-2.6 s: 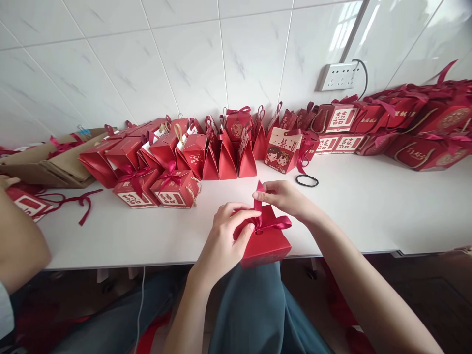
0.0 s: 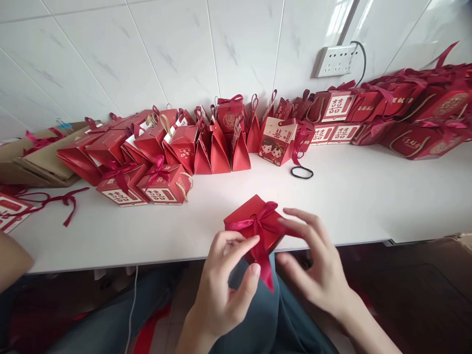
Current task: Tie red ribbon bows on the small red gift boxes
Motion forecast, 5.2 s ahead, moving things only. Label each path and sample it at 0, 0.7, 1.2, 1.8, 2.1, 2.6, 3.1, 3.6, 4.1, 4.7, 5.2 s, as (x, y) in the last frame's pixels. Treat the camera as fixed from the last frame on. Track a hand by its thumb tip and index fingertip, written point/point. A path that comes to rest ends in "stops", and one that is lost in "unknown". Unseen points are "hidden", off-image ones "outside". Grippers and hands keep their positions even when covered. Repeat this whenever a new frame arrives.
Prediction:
left hand: (248, 261)/(256, 239) (254, 216)/(237, 198) (254, 216)/(238, 197) (253, 217)/(241, 198) (253, 217)/(242, 199) (237, 209)/(234, 205) (237, 222)/(235, 235) (234, 223)/(234, 238) (234, 223)/(234, 238) (236, 215)/(229, 231) (235, 213)/(234, 218)
right hand: (276, 252)/(277, 222) (275, 260)/(254, 255) (289, 273)/(266, 275) (294, 227)/(304, 250) (307, 232)/(320, 254) (274, 192)/(293, 214) (259, 199)/(271, 213) (268, 197)/(272, 212) (270, 197)/(273, 209) (262, 253)/(249, 256) (276, 265)/(270, 272)

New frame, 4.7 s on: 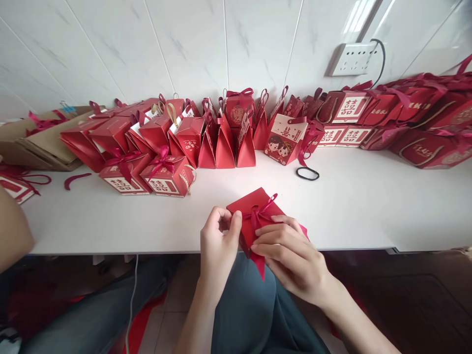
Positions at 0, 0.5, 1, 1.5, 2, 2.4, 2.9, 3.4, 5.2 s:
plain red gift box with ribbon bow: (256, 220) (261, 222) (262, 219) (261, 220) (260, 221) (263, 215) (283, 217) (431, 208) hidden
left hand: (240, 212)/(232, 228) (239, 209)/(237, 214) (256, 219)/(263, 215) (250, 227)/(258, 221) (239, 213)/(238, 220) (246, 219)/(245, 223) (275, 245)/(284, 248) (276, 216)/(277, 218) (320, 234)/(326, 225)
right hand: (265, 251)/(252, 254) (278, 265)/(273, 271) (271, 258)/(265, 263) (311, 232)/(300, 203) (275, 240)/(269, 185) (270, 240)/(280, 178) (281, 241)/(336, 193) (409, 236)/outside outside

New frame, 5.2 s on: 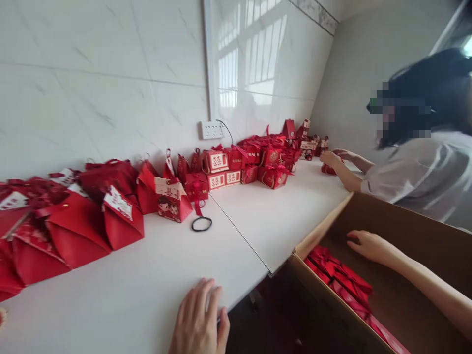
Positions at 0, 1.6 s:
left hand: (217, 304)/(220, 288) outside/(140, 348)
right hand: (344, 236)/(343, 236) (205, 204)/(221, 183)

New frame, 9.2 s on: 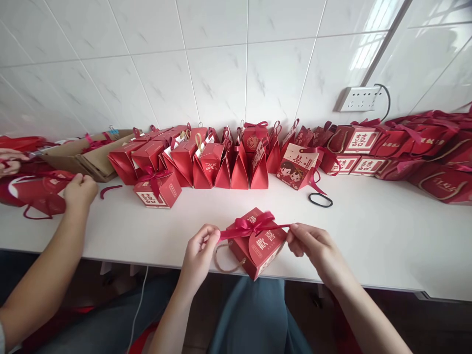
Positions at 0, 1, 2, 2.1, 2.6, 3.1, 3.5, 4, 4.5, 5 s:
red gift box with rope handle and white label: (257, 242) (260, 243) (264, 256) (267, 257) (273, 264) (270, 260) (278, 261) stops
left hand: (218, 230)/(217, 241) (125, 234)/(145, 243) (245, 240)/(255, 240) (248, 241)/(254, 242) (262, 242)/(264, 251) (254, 242)/(256, 248) (262, 243)/(264, 249) (262, 244)/(265, 248) (265, 240)/(270, 245) (266, 240)/(269, 246)
right hand: (290, 222)/(290, 245) outside/(414, 244) (274, 241)/(274, 248) (278, 243)/(276, 249) (273, 240)/(276, 252) (269, 237)/(271, 248) (277, 236)/(278, 247) (282, 241)/(280, 251) (279, 241)/(277, 246) (280, 237)/(281, 247)

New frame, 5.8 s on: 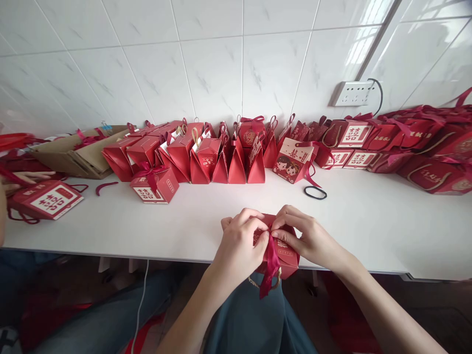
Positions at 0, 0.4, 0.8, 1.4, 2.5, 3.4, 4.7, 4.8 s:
red gift box with rope handle and white label: (276, 248) (276, 248) (278, 250) (275, 249) (258, 242) (254, 258) (255, 248) (256, 248)
left hand: (261, 229)/(266, 235) (260, 229)/(263, 233) (262, 234)/(266, 237) (262, 230)/(266, 231) (202, 181)/(200, 176) (195, 148)/(200, 157) (222, 152)/(217, 149) (227, 154)/(222, 150)
right hand: (274, 230)/(273, 235) (276, 234)/(275, 240) (284, 246)/(283, 244) (308, 217)/(315, 229) (342, 174)/(336, 177) (291, 155)/(290, 133) (299, 124)/(293, 136) (289, 131)/(284, 142)

